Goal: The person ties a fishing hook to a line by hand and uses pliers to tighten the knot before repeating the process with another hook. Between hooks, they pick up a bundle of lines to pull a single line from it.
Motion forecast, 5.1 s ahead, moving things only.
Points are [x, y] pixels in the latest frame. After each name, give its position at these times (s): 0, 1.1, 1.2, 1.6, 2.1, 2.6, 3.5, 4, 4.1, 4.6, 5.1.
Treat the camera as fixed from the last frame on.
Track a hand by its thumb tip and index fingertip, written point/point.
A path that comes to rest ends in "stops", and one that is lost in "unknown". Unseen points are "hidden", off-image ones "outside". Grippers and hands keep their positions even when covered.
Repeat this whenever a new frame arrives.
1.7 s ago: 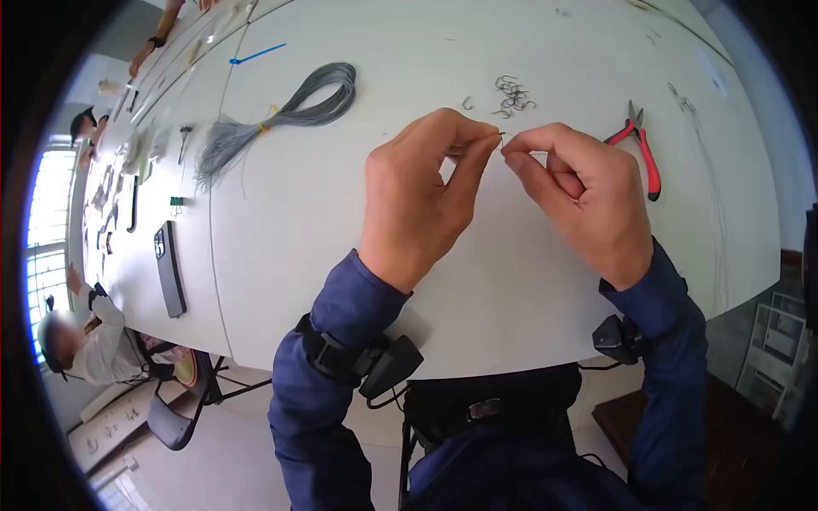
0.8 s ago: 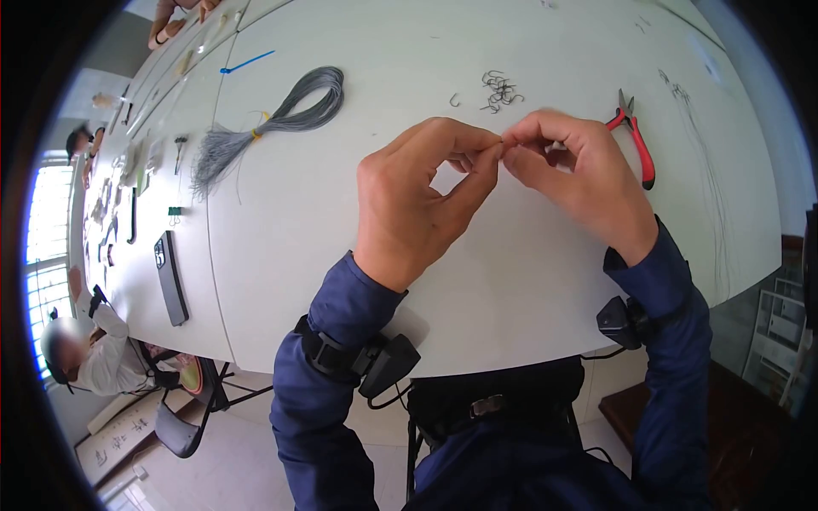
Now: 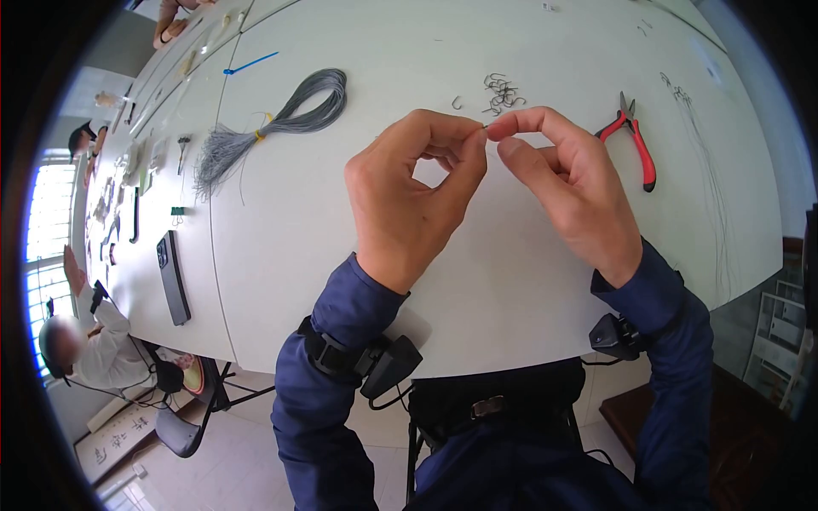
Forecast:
small metal fishing hook: [486, 128] [486, 126] [486, 126] [491, 128] [496, 130] [495, 137] [507, 155] [484, 134] [497, 149] [488, 140] [488, 135]
single thin gray fishing line: [491, 138] [510, 174] [510, 177] [512, 164] [512, 208] [517, 202] [507, 170] [487, 163] [498, 169] [489, 162] [488, 157]
left hand: [475, 140]/[468, 133] [478, 142]/[470, 136] [475, 143]/[470, 136] [479, 143]/[470, 138] [486, 143]/[478, 135] [486, 146]/[485, 134] [490, 159]/[489, 153] [472, 144]/[468, 140] [479, 155]/[478, 150] [477, 146]/[470, 143] [473, 143]/[469, 143]
right hand: [505, 145]/[495, 149] [515, 140]/[491, 138] [508, 138]/[490, 143] [517, 129]/[502, 121] [509, 128]/[500, 142] [511, 126]/[502, 148] [517, 136]/[518, 135] [501, 154]/[504, 150] [510, 147]/[513, 143] [505, 157]/[509, 154] [503, 158]/[503, 160]

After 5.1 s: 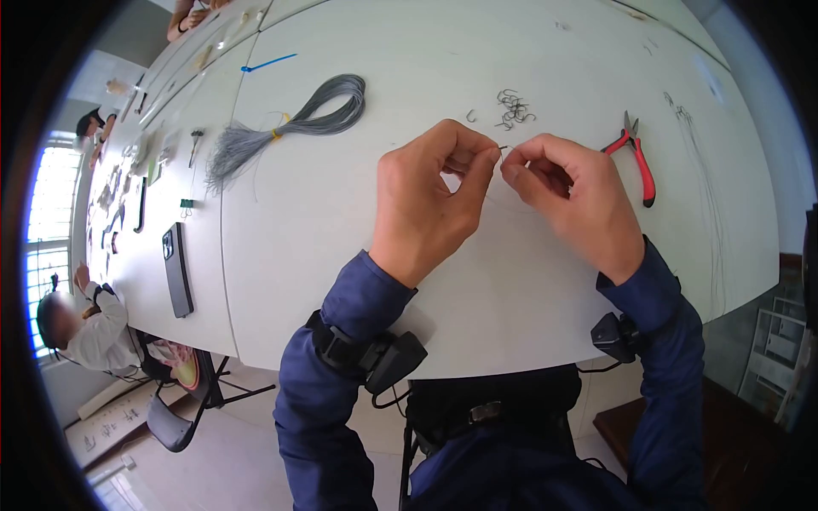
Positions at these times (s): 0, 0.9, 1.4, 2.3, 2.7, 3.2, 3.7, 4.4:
small metal fishing hook: [502, 148] [516, 171] [518, 164] [510, 157] [443, 115] [404, 100] [506, 153] [506, 140]
single thin gray fishing line: [501, 169] [518, 201] [521, 185] [511, 192] [471, 173] [517, 153] [536, 197] [522, 194]
left hand: [487, 155]/[484, 155] [502, 175]/[501, 173] [504, 172]/[500, 165] [496, 163]/[494, 161] [428, 113]/[448, 117] [388, 105]/[410, 105] [492, 143]/[495, 146] [498, 142]/[502, 138]
right hand: [516, 170]/[514, 172] [524, 162]/[528, 158] [517, 171]/[514, 175] [517, 166]/[515, 169] [574, 161]/[554, 178] [687, 174]/[657, 190] [554, 158]/[553, 147] [523, 147]/[519, 150]

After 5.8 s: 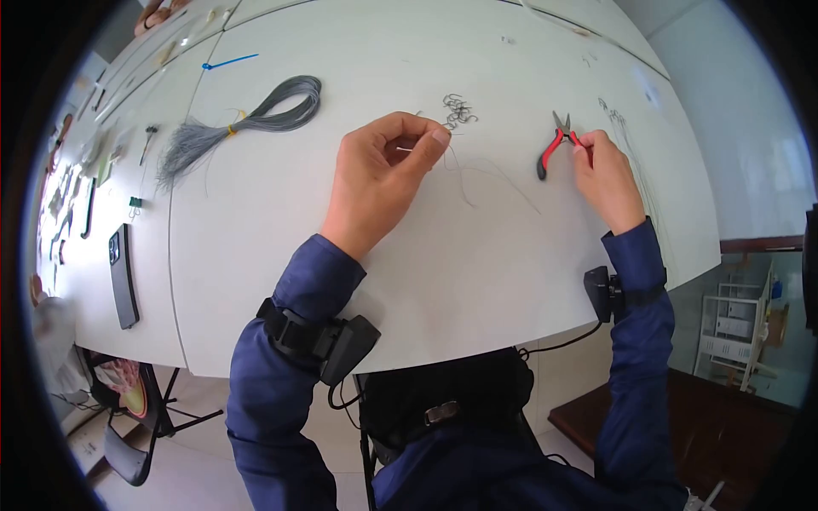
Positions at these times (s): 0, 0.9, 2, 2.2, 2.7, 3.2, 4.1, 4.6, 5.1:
red and black pliers: [565, 141] [522, 143] [479, 162] [479, 164] [482, 163] [618, 131] [705, 187] [532, 134] [650, 166]
small metal fishing hook: [449, 134] [442, 125] [444, 119] [444, 121] [444, 119] [434, 120] [421, 116] stops
single thin gray fishing line: [486, 166] [464, 170] [457, 182] [457, 183] [458, 185] [516, 96] [549, 159] [459, 145] [511, 134]
left hand: [439, 137]/[438, 141] [440, 128]/[435, 137] [435, 122]/[438, 130] [435, 122]/[437, 132] [427, 120]/[443, 129] [424, 116]/[433, 133] [406, 114]/[421, 129] [415, 119]/[430, 130] [414, 115]/[424, 132]
right hand: [573, 144]/[584, 145] [538, 145]/[506, 138] [477, 166]/[473, 180] [476, 168]/[474, 183] [480, 166]/[473, 185] [622, 128]/[598, 141] [704, 183]/[696, 193] [519, 144]/[524, 129] [639, 161]/[645, 157]

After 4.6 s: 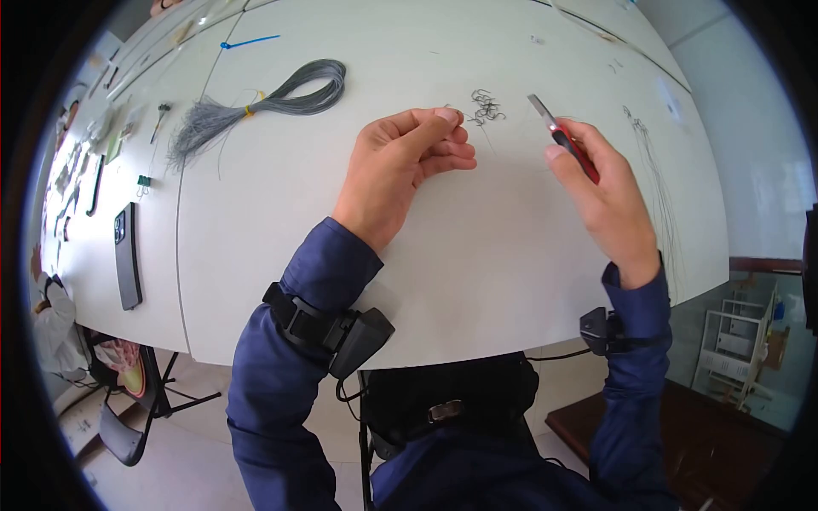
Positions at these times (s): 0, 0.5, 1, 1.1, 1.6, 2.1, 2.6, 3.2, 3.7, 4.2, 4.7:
red and black pliers: [562, 138] [670, 179] [518, 157] [519, 159] [537, 140] [538, 125] [529, 136] [535, 133] [543, 141] [529, 184] [531, 183]
small metal fishing hook: [460, 116] [454, 113] [470, 122] [470, 122] [493, 138] [506, 153] [494, 142] [512, 149] [512, 161] [495, 137] [494, 134]
single thin gray fishing line: [491, 143] [545, 137] [517, 105] [509, 105] [506, 150] [512, 144] [543, 104] [558, 105] [569, 108] [572, 126] [572, 125]
left hand: [447, 112]/[461, 125] [446, 108]/[454, 126] [464, 115]/[466, 132] [465, 119]/[466, 133] [485, 137]/[485, 146] [492, 150]/[500, 159] [480, 139]/[489, 140] [496, 152]/[504, 128] [493, 166]/[498, 158] [476, 145]/[478, 136] [478, 145]/[477, 139]
right hand: [552, 147]/[555, 133] [661, 174]/[667, 170] [518, 166]/[521, 162] [519, 165]/[522, 168] [519, 161]/[522, 142] [525, 142]/[519, 128] [513, 160]/[514, 138] [531, 155]/[510, 143] [544, 152]/[517, 155] [537, 186]/[514, 200] [538, 186]/[515, 205]

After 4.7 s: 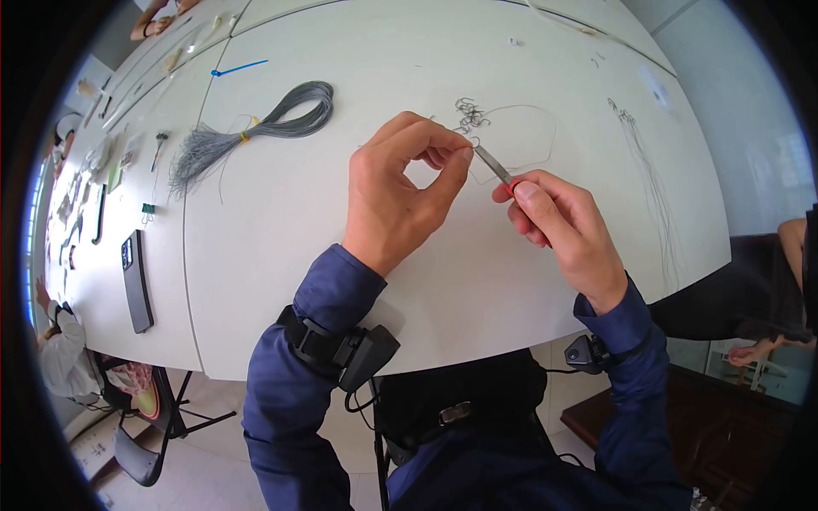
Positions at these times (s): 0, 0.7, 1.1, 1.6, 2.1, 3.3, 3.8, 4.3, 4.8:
red and black pliers: [515, 185] [517, 188] [534, 147] [536, 143] [539, 141] [522, 175] [522, 172] [520, 175] [513, 182]
small metal fishing hook: [476, 142] [478, 145] [508, 171] [506, 175] [507, 173] [480, 149] [477, 149] stops
single thin gray fishing line: [550, 125] [547, 125] [539, 109] [499, 168] [491, 159] [539, 118] [530, 111] [543, 117] [541, 119]
left hand: [461, 154]/[460, 148] [463, 155]/[461, 149] [486, 181]/[490, 172] [488, 184]/[496, 165] [487, 163]/[485, 152] [476, 150]/[470, 153] [472, 152]/[467, 152] [465, 147]/[465, 150] [461, 147]/[463, 153]
right hand: [522, 188]/[502, 208] [527, 191]/[510, 207] [521, 170]/[509, 156] [523, 170]/[509, 152] [520, 172]/[516, 145] [530, 177]/[511, 190] [528, 174]/[510, 193] [526, 178]/[508, 199] [520, 183]/[500, 205]

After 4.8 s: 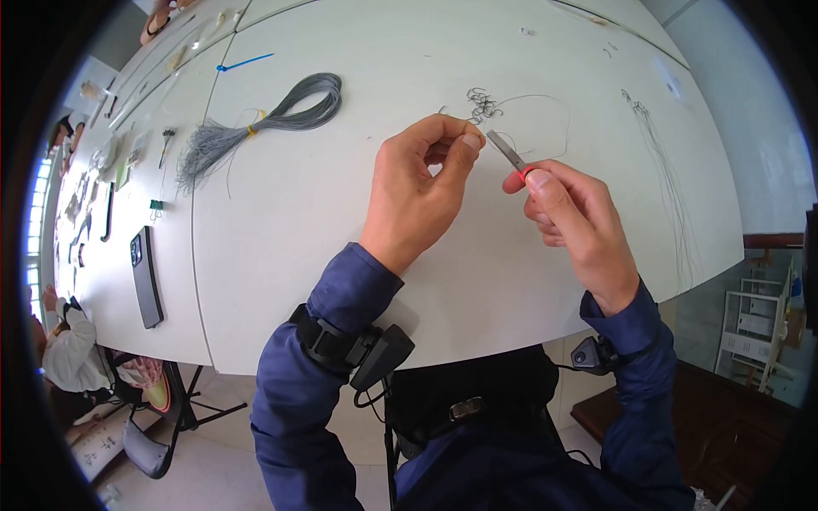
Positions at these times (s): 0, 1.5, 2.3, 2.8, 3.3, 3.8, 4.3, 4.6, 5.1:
red and black pliers: [528, 174] [537, 218] stops
small metal fishing hook: [484, 137] [489, 141] [515, 161] [527, 178] [530, 178] [528, 176] [529, 184] stops
left hand: [473, 138]/[475, 144] [480, 139]/[484, 151] [499, 155]/[505, 161] [515, 172]/[520, 151] [510, 182]/[516, 170] [509, 186]/[512, 170] [513, 190]/[514, 177] stops
right hand: [534, 175]/[514, 197] [537, 233]/[536, 190] [525, 174]/[533, 165] [542, 179]/[521, 194] [541, 182]/[538, 172] [535, 184]/[540, 170] [541, 178]/[526, 194] [542, 176]/[546, 217] [545, 178]/[560, 219]

